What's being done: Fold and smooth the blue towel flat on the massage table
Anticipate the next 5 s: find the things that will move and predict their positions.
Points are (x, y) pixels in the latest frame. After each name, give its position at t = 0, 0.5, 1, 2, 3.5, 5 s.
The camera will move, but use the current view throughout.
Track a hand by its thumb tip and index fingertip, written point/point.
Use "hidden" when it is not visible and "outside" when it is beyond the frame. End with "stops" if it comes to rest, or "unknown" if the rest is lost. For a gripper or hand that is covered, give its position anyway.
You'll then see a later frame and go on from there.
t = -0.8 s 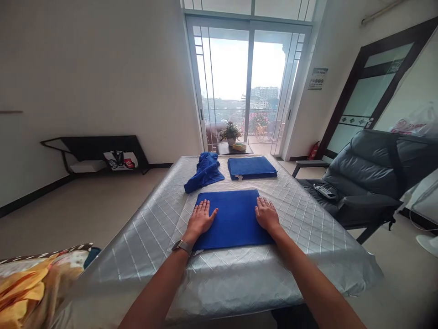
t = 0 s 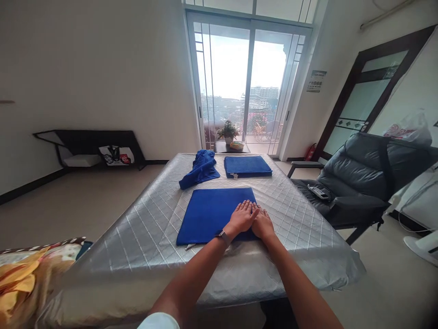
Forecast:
left hand: (257, 212)/(252, 204) (202, 224)/(198, 212) (202, 226)/(196, 213) (202, 229)/(196, 217) (258, 218)/(253, 207) (205, 218)/(197, 207)
right hand: (251, 216)/(251, 205) (249, 214)/(252, 205) (251, 222)/(253, 211) (251, 225)/(253, 213) (251, 217)/(252, 207) (247, 206)/(251, 198)

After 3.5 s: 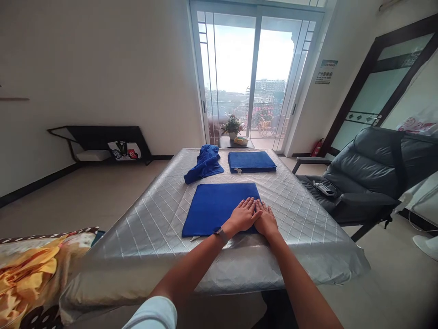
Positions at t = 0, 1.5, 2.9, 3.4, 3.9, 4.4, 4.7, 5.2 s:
left hand: (261, 213)/(256, 202) (209, 212)/(201, 201) (211, 194)/(202, 189) (208, 194)/(198, 188) (255, 192)/(251, 187) (218, 190)/(211, 184) stops
right hand: (254, 212)/(255, 201) (250, 201)/(255, 193) (249, 191)/(252, 185) stops

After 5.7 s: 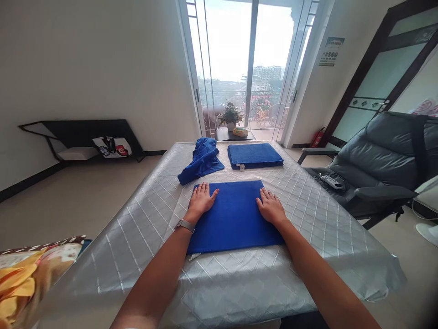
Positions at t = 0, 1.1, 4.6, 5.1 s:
left hand: (217, 190)/(208, 184) (264, 197)/(259, 189) (209, 193)/(198, 187) (209, 193)/(199, 187)

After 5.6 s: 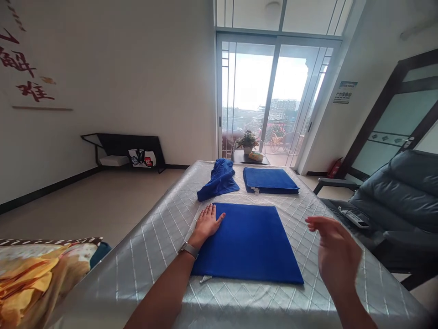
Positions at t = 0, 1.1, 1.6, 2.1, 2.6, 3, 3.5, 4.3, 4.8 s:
left hand: (224, 214)/(214, 206) (246, 222)/(241, 211) (266, 214)/(260, 207) (227, 208)/(220, 202) (228, 208)/(220, 202) (227, 208)/(221, 201) (228, 208)/(221, 201) (247, 215)/(242, 206) (267, 215)/(262, 208)
right hand: (312, 222)/(299, 217) (267, 215)/(269, 208) (268, 216)/(270, 208) (267, 215)/(270, 207) (267, 215)/(271, 207) (267, 215)/(271, 207) (266, 215)/(267, 207) stops

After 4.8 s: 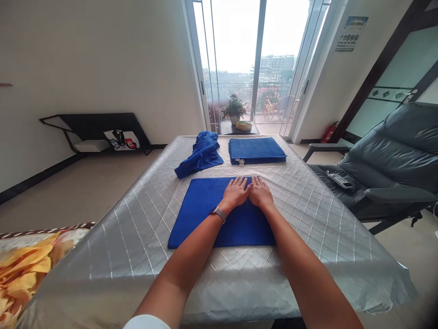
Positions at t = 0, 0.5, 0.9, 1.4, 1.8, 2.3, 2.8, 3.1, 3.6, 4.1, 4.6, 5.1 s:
left hand: (251, 185)/(247, 178) (213, 184)/(206, 177) (214, 184)/(206, 177) unknown

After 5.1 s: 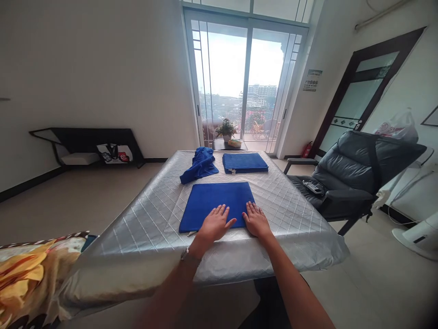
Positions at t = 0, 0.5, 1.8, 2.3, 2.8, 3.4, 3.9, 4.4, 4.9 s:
left hand: (234, 220)/(230, 208) (232, 221)/(231, 209) (205, 226)/(195, 211) (231, 217)/(227, 206) (229, 205)/(222, 198) (204, 207)/(197, 199) (203, 208)/(197, 199) (217, 205)/(208, 196) (238, 196)/(233, 190)
right hand: (244, 213)/(246, 204) (243, 213)/(246, 203) (243, 205)/(246, 197) (243, 206)/(246, 198) (243, 206)/(246, 198) (243, 206)/(246, 198) (241, 197)/(245, 190) stops

